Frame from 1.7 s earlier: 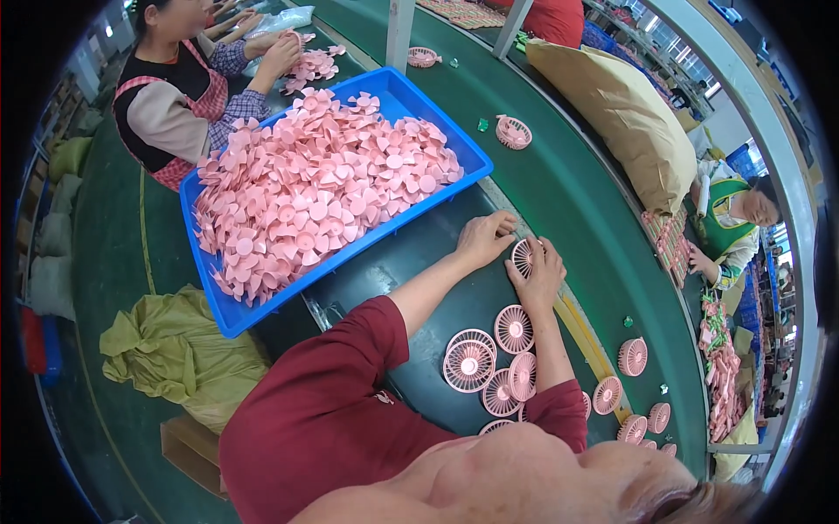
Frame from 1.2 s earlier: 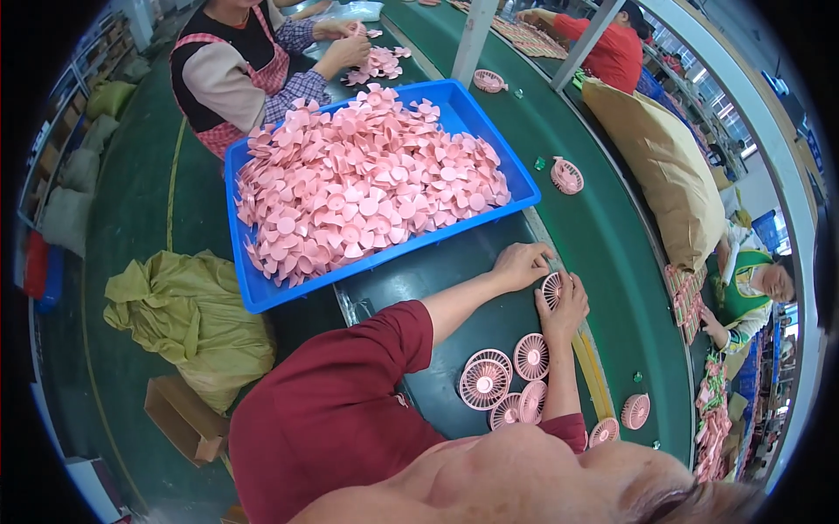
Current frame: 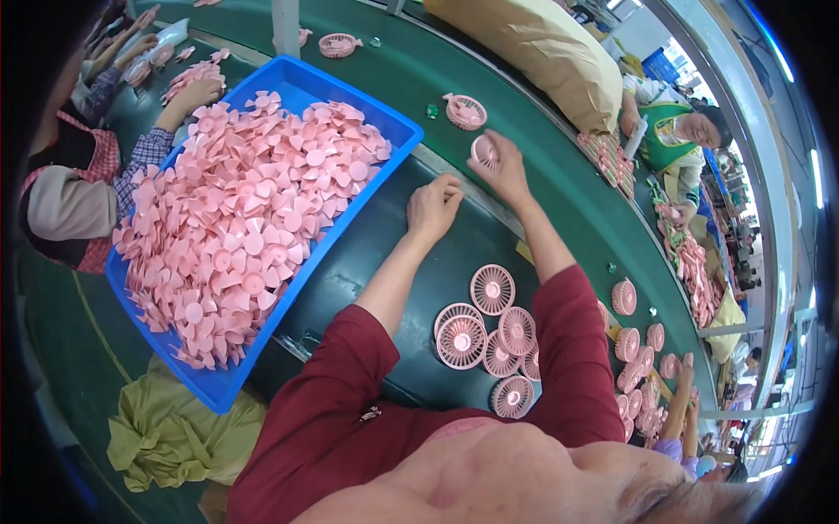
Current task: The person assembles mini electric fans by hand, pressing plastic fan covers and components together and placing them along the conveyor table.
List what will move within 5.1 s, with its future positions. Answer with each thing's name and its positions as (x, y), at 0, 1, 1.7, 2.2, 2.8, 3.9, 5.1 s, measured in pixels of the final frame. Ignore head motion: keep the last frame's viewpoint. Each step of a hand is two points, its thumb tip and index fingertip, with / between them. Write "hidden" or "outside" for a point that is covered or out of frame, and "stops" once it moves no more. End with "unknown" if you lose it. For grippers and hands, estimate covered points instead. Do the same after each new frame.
pink fan grille cover: (485, 152) (471, 206) (488, 221) (520, 213) (638, 303) stops
pink fan housing with blades: (464, 111) (460, 215) (473, 229) (510, 215) (634, 305) stops
pink fan grille cover: hidden hidden hidden hidden (575, 308) (551, 272) (559, 275)
left hand: (457, 195)/(453, 185) (449, 164)/(458, 149) (483, 181)/(481, 159) (491, 213)/(482, 198) (493, 241)/(493, 231) (490, 240)/(487, 235) unknown
right hand: (469, 164)/(486, 132) (456, 213)/(464, 156) (491, 209)/(497, 154) (511, 192)/(518, 179) (559, 319)/(579, 303) (559, 271)/(568, 260) (546, 279)/(559, 265)

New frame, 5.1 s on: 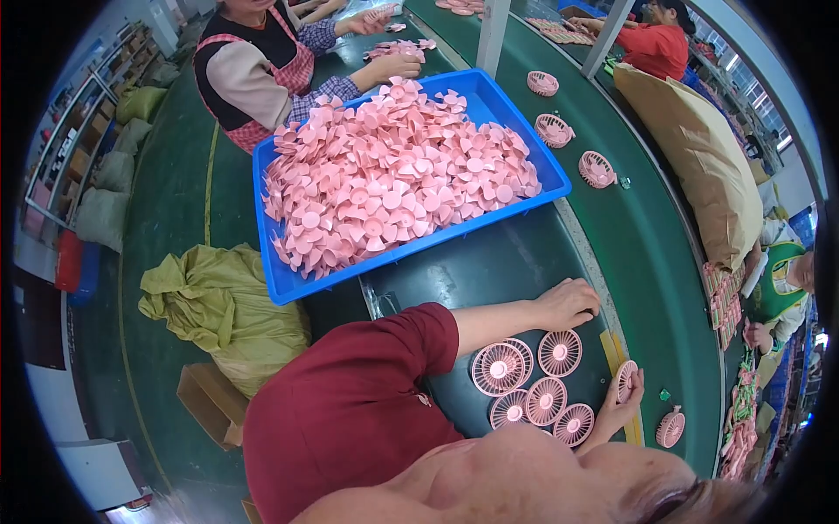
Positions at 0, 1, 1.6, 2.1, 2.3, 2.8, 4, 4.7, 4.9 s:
pink fan grille cover: (627, 383) (627, 383) (642, 303) (635, 219) (630, 223) (641, 289) (587, 259) (652, 411) (652, 411)
pink fan housing with blades: (596, 169) (596, 169) (596, 169) (633, 221) (626, 223) (632, 287) (573, 257) (648, 412) (648, 412)
right hand: (614, 381)/(632, 374) (614, 380)/(630, 385) (614, 300)/(640, 284) (600, 204)/(625, 199) (586, 216)/(609, 202) (570, 271)/(592, 235) (593, 268)/(609, 243) (561, 357)/(593, 324) (542, 363)/(568, 324)

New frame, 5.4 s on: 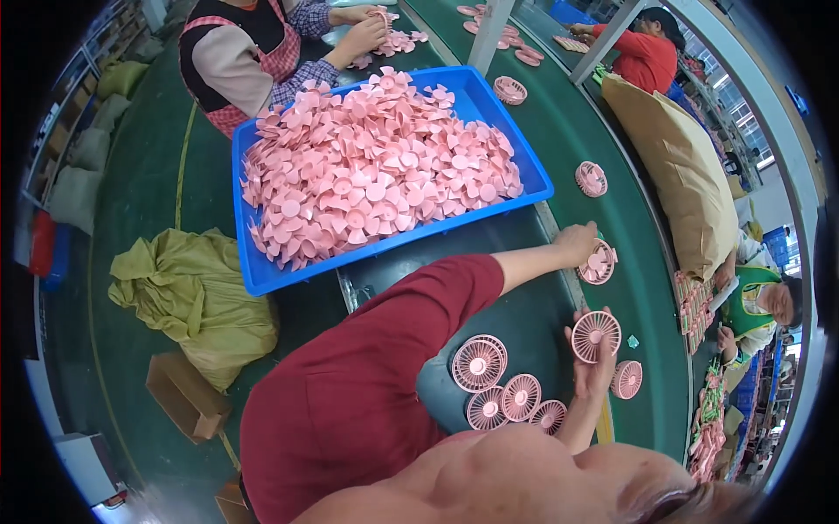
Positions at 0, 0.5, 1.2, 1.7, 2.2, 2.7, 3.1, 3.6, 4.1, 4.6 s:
pink fan grille cover: (595, 337) (589, 294) (595, 273) (624, 342) (627, 359) stops
pink fan housing with blades: (596, 261) (575, 286) (589, 272) (622, 344) (634, 418) stops
pink fan grille cover: (477, 365) (477, 365) (477, 365) (477, 365) (474, 363) (607, 277) (616, 248) (627, 257) (594, 279) (607, 288)
pink fan housing with blades: (591, 178) (591, 178) (591, 178) (591, 178) (591, 178) (591, 178) (607, 242) (620, 255) (584, 277) (599, 287)
left hand: (590, 243)/(586, 237) (580, 249)/(597, 269) (592, 280)/(597, 252) (580, 270)/(577, 266) (571, 261)/(571, 257) (569, 253)/(572, 252) (562, 263)/(564, 262) (572, 263)/(574, 260) (591, 244)/(601, 257) (603, 305)/(606, 275)
right hand: (608, 332)/(603, 310) (595, 291)/(611, 272) (608, 289)/(584, 267) (609, 335)/(636, 323) (468, 383)/(475, 344) (608, 272)/(608, 266) (618, 239)/(631, 237) (619, 251)/(637, 244) (582, 285)/(608, 260) (611, 292)/(593, 273)

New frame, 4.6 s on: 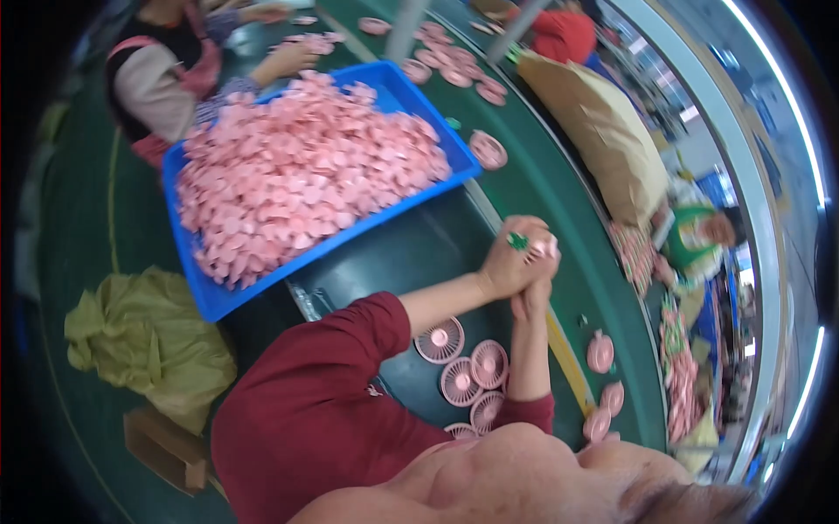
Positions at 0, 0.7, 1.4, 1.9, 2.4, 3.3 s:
pink fan grille cover: (547, 249) (641, 390) stops
pink fan housing with blades: (539, 249) (638, 390) stops
pink fan grille cover: (489, 364) (489, 364) (519, 301) (563, 302) (580, 306) (631, 357)
pink fan housing with blades: (488, 149) (505, 186) (516, 212) (547, 286) (580, 302) (627, 357)
left hand: (547, 263)/(545, 237) (502, 164)/(497, 144) (502, 191)/(500, 185) (537, 258)/(544, 261) (546, 274)/(552, 268) (499, 266)/(507, 256)
right hand: (552, 252)/(531, 238) (452, 347)/(467, 303) (504, 301)/(501, 292) (547, 292)/(569, 282) (548, 299)/(564, 276) (543, 338)/(575, 321)

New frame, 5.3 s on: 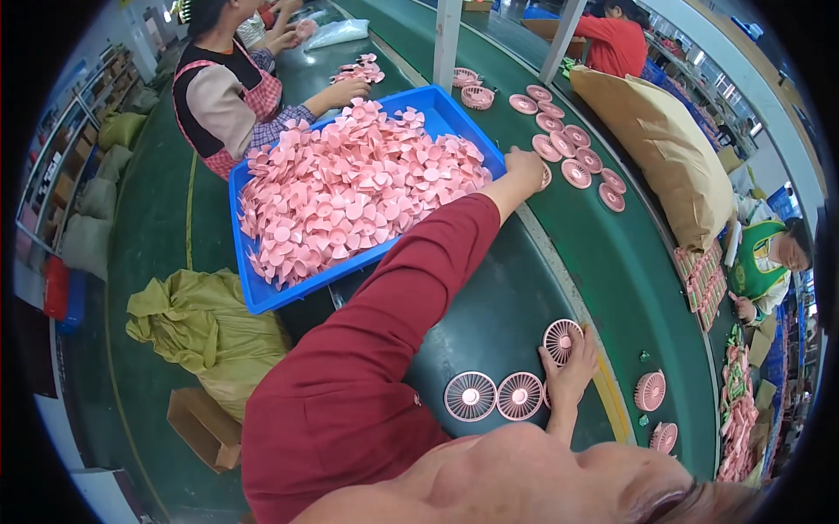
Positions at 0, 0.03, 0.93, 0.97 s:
pink fan housing with blades: (540, 174) (543, 176) (577, 212) (581, 219)
left hand: (532, 175)/(527, 163) (533, 176)/(528, 163) (577, 193)/(571, 188) (582, 195)/(575, 194)

